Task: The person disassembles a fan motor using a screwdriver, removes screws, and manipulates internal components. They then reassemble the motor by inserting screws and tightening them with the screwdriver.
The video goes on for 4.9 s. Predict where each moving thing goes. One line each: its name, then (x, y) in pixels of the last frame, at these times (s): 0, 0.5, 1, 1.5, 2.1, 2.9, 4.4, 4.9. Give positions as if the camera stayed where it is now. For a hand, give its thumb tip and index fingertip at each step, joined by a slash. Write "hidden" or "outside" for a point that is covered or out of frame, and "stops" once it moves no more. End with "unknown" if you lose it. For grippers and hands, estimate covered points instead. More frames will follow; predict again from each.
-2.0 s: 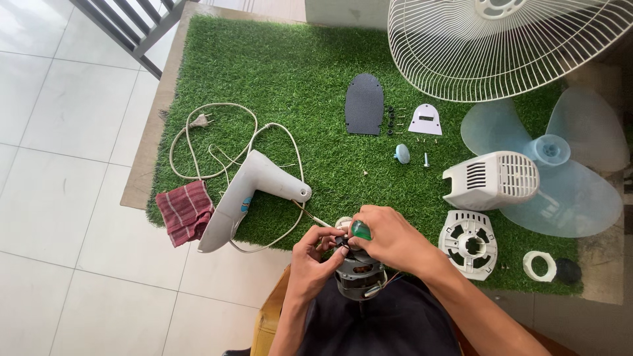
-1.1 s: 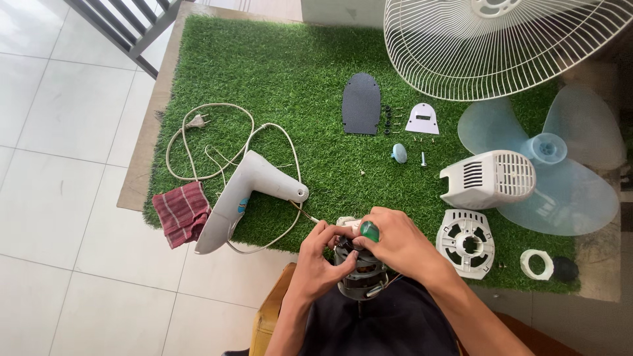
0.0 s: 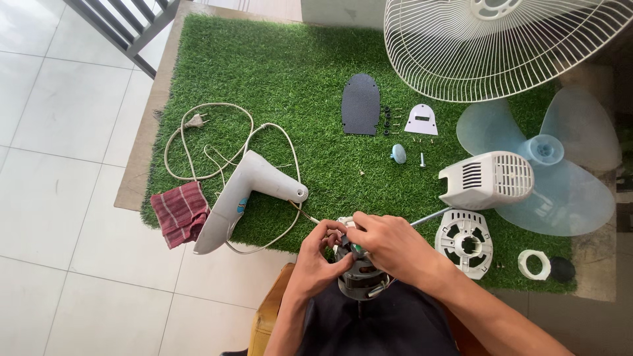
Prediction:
green-handled screwdriver: (357, 249) (364, 247) (367, 243) (414, 224) (424, 288) (412, 290) (413, 295) (407, 294)
left hand: (352, 259)/(347, 231) (347, 254)/(354, 223) (348, 243)/(353, 225) (341, 242)/(346, 227) (347, 248)/(349, 228) (347, 247)/(350, 228) (346, 231)/(357, 228) (347, 220)/(366, 224)
right hand: (363, 243)/(360, 236) (367, 245)/(367, 241) (365, 247)/(363, 237) (388, 215)/(380, 207) (430, 293)/(426, 280) (411, 293)/(418, 278) (424, 319)/(429, 303) (418, 323)/(423, 309)

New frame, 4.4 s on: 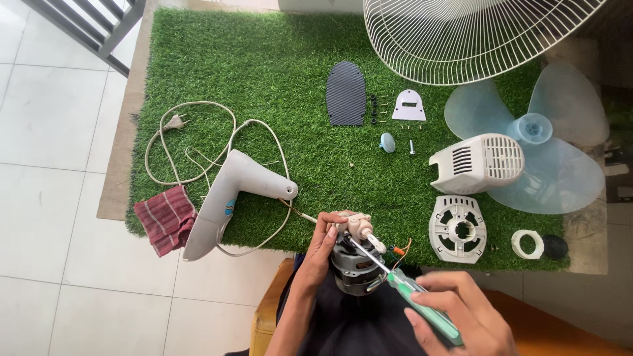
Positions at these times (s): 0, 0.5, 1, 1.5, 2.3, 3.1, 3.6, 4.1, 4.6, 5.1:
left hand: (334, 226)/(346, 222) (335, 215)/(355, 216) (332, 216)/(349, 216) (337, 217)/(355, 218) (338, 216)/(355, 218) (339, 215)/(356, 217) (340, 215)/(357, 218) (340, 214)/(358, 217) (331, 213)/(358, 217) (339, 214)/(362, 217)
right hand: (415, 311)/(420, 295) (410, 315)/(414, 301) (418, 307)/(428, 291) (428, 314)/(442, 291) (430, 304)/(438, 285) (425, 312)/(438, 286) (425, 308)/(438, 275) (426, 308)/(437, 281) (425, 308)/(427, 272) (422, 307)/(423, 272)

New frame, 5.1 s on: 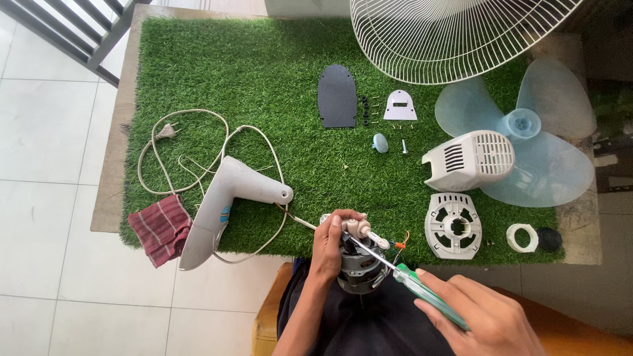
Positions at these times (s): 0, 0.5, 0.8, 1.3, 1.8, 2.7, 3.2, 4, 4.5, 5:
green-handled screwdriver: (408, 279) (407, 282) (404, 287) (394, 286) (393, 281) (474, 240) (376, 214) (367, 225) stops
fan motor assembly: (361, 259) (362, 261) (356, 265) (360, 262) (360, 261) (356, 261) (347, 265) (364, 254) (357, 259) (355, 269)
left hand: (336, 217)/(358, 219) (338, 222)/(357, 221) (331, 224)/(350, 222) (340, 225)/(356, 220) (342, 223)/(358, 219) (336, 224)/(353, 219) (323, 230)/(339, 221) (350, 263)/(341, 221) (343, 263)/(323, 225) (314, 250)/(331, 242)
right hand: (422, 306)/(421, 272) (412, 305)/(415, 280) (419, 295)/(420, 282) (413, 310)/(402, 275) (404, 306)/(405, 277) (479, 260)/(475, 226) (384, 235)/(379, 207) (374, 280)/(375, 233) (367, 284)/(368, 230) (371, 311)/(377, 239)

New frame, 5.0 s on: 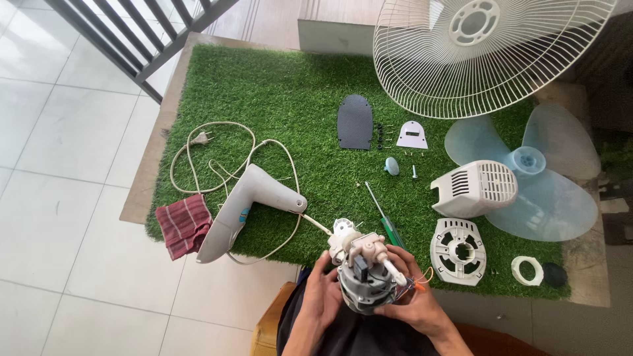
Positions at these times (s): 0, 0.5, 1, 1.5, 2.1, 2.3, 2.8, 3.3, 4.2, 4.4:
fan motor assembly: (364, 274) (350, 251) (342, 229) (342, 232) (344, 232) (343, 235) (336, 235) (333, 234) (339, 234) (339, 232)
left hand: (325, 253)/(342, 250) (321, 225)/(324, 214) (326, 220)/(310, 205) (330, 230)/(314, 203) (329, 236)/(321, 206) (323, 240)/(324, 212) (315, 244)/(326, 218) (300, 234)/(314, 212) (325, 232)/(316, 213) (319, 230)/(316, 207)
right hand: (377, 312)/(386, 246) (373, 280)/(385, 225) (371, 258)/(381, 215) (362, 251)/(364, 221) (356, 246)/(367, 225) (359, 249)/(368, 220) (346, 225)/(337, 206) (352, 230)/(345, 221) (363, 250)/(358, 236) (366, 248)/(363, 234)

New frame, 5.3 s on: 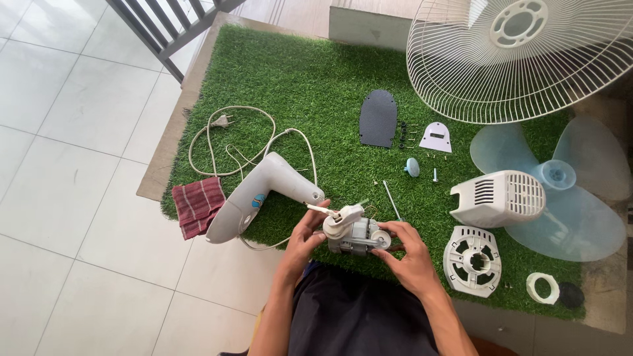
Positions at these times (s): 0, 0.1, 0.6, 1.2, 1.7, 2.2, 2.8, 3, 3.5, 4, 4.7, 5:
left hand: (324, 240)/(327, 200) (315, 236)/(322, 202) (308, 188)/(312, 187) (356, 238)/(348, 211) (356, 241)/(345, 204) (353, 238)/(342, 206) (347, 237)/(334, 211) (350, 244)/(330, 211) (374, 238)/(374, 216) (368, 237)/(373, 228) (378, 237)/(380, 231) (379, 240)/(382, 233)
right hand: (373, 252)/(379, 225) (373, 253)/(379, 225) (373, 256)/(379, 228) (379, 248)/(378, 219) (372, 246)/(387, 226) (372, 246)/(385, 224) (374, 249)/(379, 220) (371, 247)/(384, 225) (376, 246)/(380, 221) (373, 245)/(384, 222) (378, 248)/(381, 221) (395, 243)/(390, 222)

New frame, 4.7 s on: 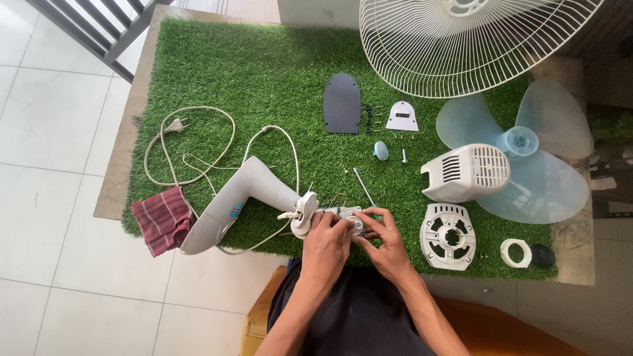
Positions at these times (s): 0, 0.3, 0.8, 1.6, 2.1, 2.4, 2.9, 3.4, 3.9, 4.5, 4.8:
small silver screw: (345, 171) (345, 171) (339, 168) (362, 224) (356, 225) stops
right hand: (353, 240)/(353, 212) (369, 233)/(362, 212) (348, 178)/(342, 169) (373, 230)/(365, 225) (366, 230)/(361, 224) (364, 227)/(361, 227) (360, 228)/(362, 227) (360, 233)/(358, 220) (361, 232)/(359, 221) (359, 232)/(360, 222) (359, 233)/(362, 226)

